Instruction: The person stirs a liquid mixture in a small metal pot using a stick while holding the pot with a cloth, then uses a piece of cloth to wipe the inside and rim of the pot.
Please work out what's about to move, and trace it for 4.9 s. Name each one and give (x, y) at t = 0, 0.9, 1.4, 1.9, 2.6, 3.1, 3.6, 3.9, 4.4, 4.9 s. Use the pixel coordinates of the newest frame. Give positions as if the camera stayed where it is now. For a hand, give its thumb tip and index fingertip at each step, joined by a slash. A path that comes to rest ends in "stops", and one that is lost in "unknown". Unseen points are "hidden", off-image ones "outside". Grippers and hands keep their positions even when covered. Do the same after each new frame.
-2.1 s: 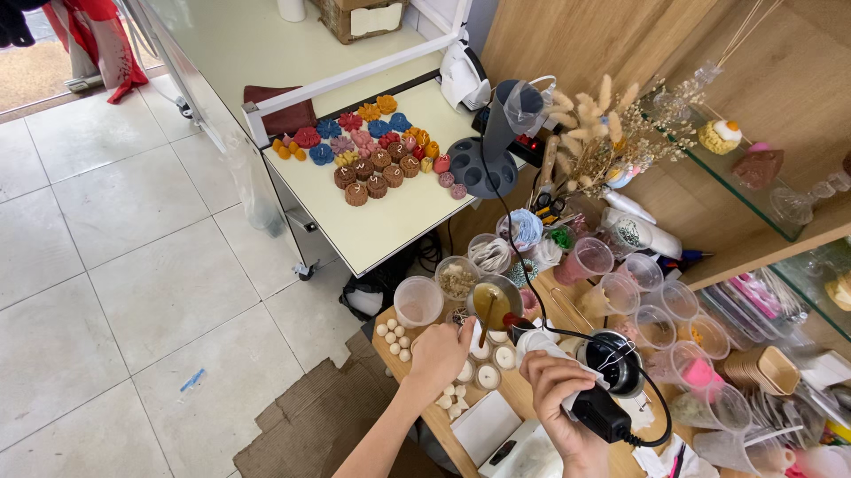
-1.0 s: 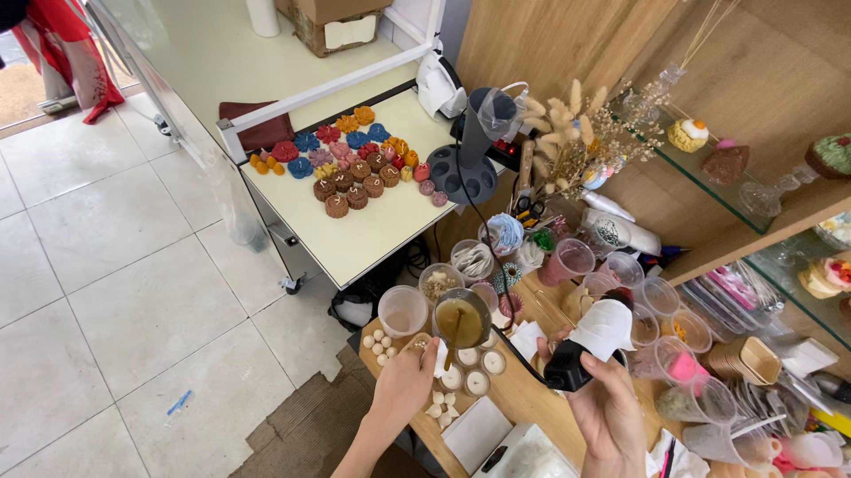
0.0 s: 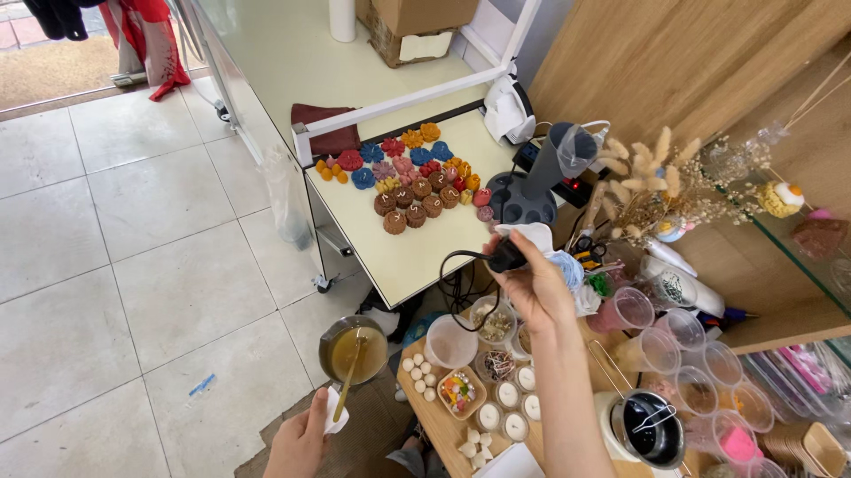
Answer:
small metal pot: (354, 351) (301, 358) hidden hidden outside outside outside outside outside outside
black heat gun with red nozzle: (516, 250) (435, 251) (428, 247) (446, 259) stops
gold stirring stick: (348, 378) (296, 391) hidden hidden outside outside outside outside outside outside
white tissue sheet: (529, 238) (428, 235) (419, 235) stops
folded white cloth: (334, 412) (283, 423) hidden hidden outside outside outside outside outside outside
left hand: (322, 392)/(332, 425) (278, 379)/(299, 404) unknown
right hand: (518, 235)/(510, 235) (416, 247)/(423, 258) (408, 246)/(448, 263) outside outside outside outside outside outside outside

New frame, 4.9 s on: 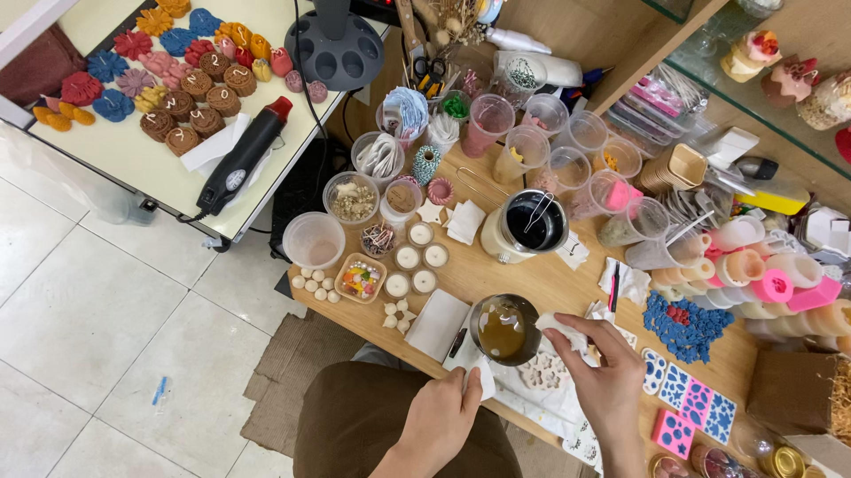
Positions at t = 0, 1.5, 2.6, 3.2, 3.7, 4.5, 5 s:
small metal pot: (507, 329) (506, 329) (508, 344) stops
gold stirring stick: (521, 324) (518, 341) (527, 355) (531, 360) (520, 345) (518, 367) (526, 355)
small crumpled white cloth: (561, 333) (540, 362) (550, 368) (555, 379) (537, 365) (538, 387) (551, 372)
right hand: (551, 334)/(564, 315) (545, 354)/(537, 349) (545, 365)/(541, 355) (549, 372)/(543, 365) stops

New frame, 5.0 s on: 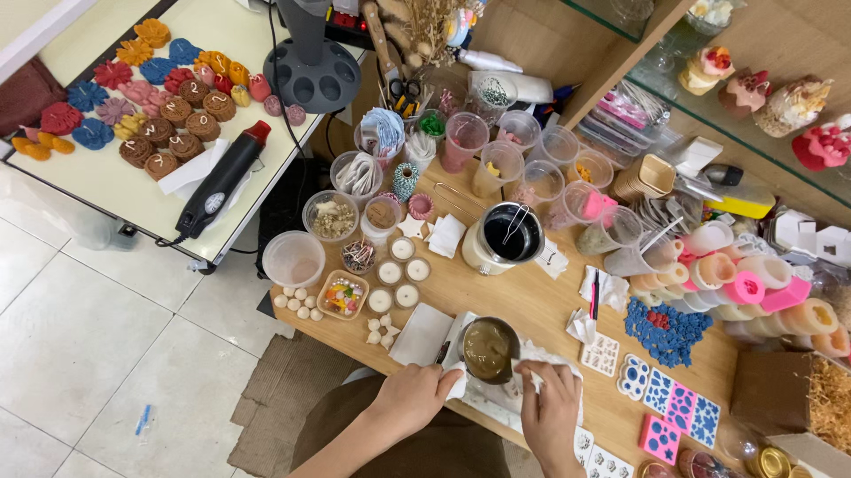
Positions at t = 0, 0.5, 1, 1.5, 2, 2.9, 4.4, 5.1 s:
gold stirring stick: (503, 356) (493, 341) (496, 343) (498, 348) (498, 349) (494, 374) (488, 349) (492, 358)
small crumpled white cloth: (527, 372) (511, 360) (515, 365) (523, 363) (529, 358) (521, 395) (507, 370) (506, 377)
right hand: (520, 374)/(514, 367) (518, 369)/(512, 364) (527, 363)/(520, 360) (530, 375)/(516, 359) (532, 371)/(526, 359) (535, 385)/(521, 388) (517, 379)/(507, 362) (522, 402)/(506, 374)

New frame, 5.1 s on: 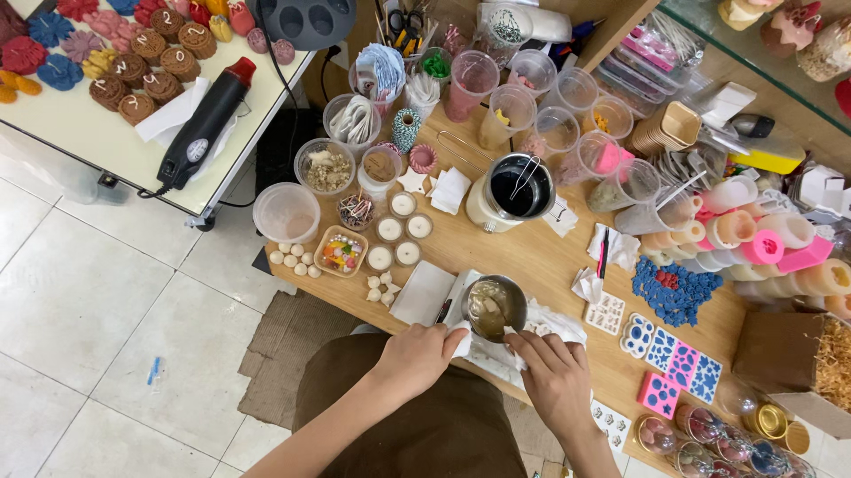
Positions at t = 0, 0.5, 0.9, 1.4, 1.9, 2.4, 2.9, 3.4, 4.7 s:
gold stirring stick: (499, 321) (503, 323) (501, 324) (501, 325) (504, 300) (501, 305) (521, 320) (517, 303) (509, 324)
small crumpled white cloth: (513, 340) (518, 343) (522, 345) (517, 345) (524, 308) (512, 324) (548, 335) (537, 303) (533, 339)
left hand: (464, 334)/(439, 348) (464, 334)/(438, 350) (464, 334)/(439, 350) (465, 332)/(440, 348) (469, 323)/(440, 336) (468, 317)/(442, 326) stops
right hand: (529, 365)/(513, 337) (532, 366)/(517, 337) (532, 363)/(519, 337) (533, 363)/(519, 342) (529, 311)/(521, 299) (514, 325)/(507, 322) (547, 336)/(542, 328) (544, 295)/(541, 289) (534, 337)/(526, 334)

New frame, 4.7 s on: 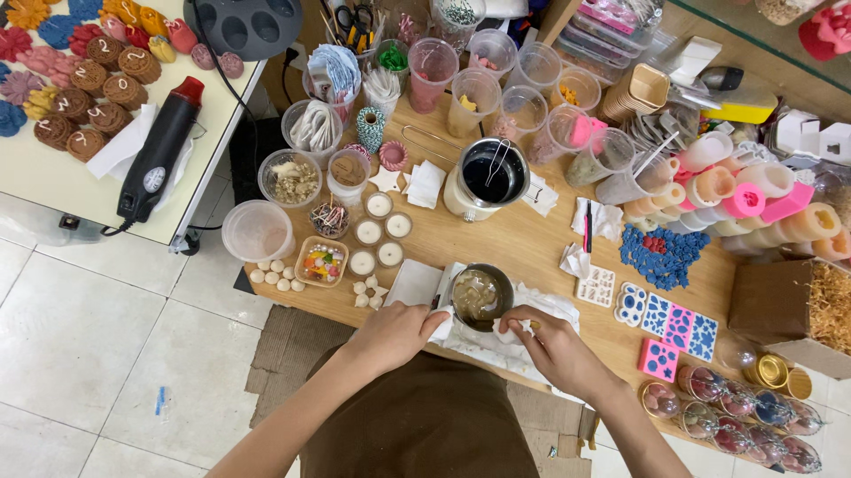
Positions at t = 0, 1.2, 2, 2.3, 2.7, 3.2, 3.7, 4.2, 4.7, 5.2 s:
gold stirring stick: (487, 317) (470, 293) (480, 304) (468, 295) (496, 294) (491, 301) (483, 313) (479, 292) (489, 299) (483, 314)
small crumpled white cloth: (512, 329) (490, 296) (504, 310) (485, 298) (521, 295) (512, 306) (506, 324) (502, 308) (517, 307) (510, 322)
right hand: (512, 328)/(506, 325) (492, 284)/(485, 291) (506, 305)/(498, 304) (489, 299)/(478, 291) (517, 289)/(520, 291) (507, 301)/(501, 292) (505, 313)/(498, 309) (503, 306)/(496, 303) (508, 307)/(503, 305) (501, 315)/(495, 309)

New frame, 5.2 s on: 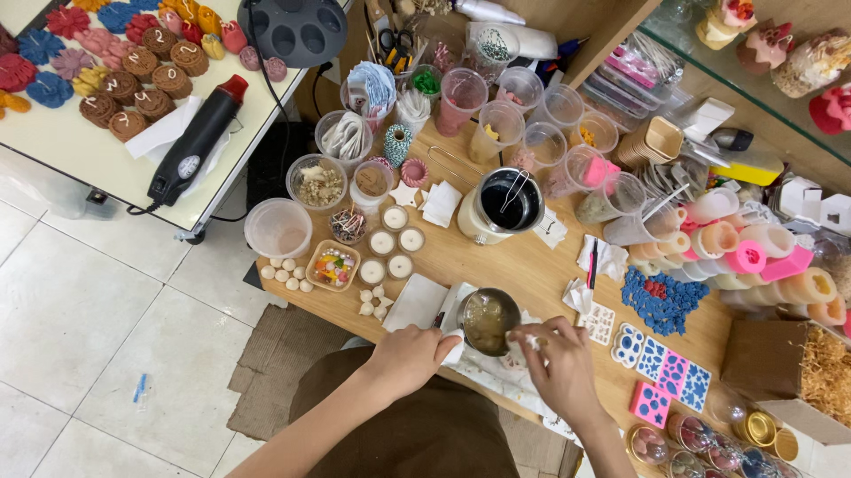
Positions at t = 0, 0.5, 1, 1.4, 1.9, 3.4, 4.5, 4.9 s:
gold stirring stick: (497, 333) (487, 323) (487, 319) (487, 318) (498, 330) (500, 314) (498, 329) (491, 341)
small crumpled white cloth: (523, 344) (506, 331) (508, 332) (509, 328) (520, 341) (522, 312) (519, 337) (516, 353)
right hand: (515, 336)/(509, 330) (512, 331)/(505, 323) (514, 339)/(506, 328) (516, 333)/(506, 318) (528, 336)/(521, 332) (527, 304)/(522, 300) (514, 341)/(507, 333) (523, 360)/(509, 346)

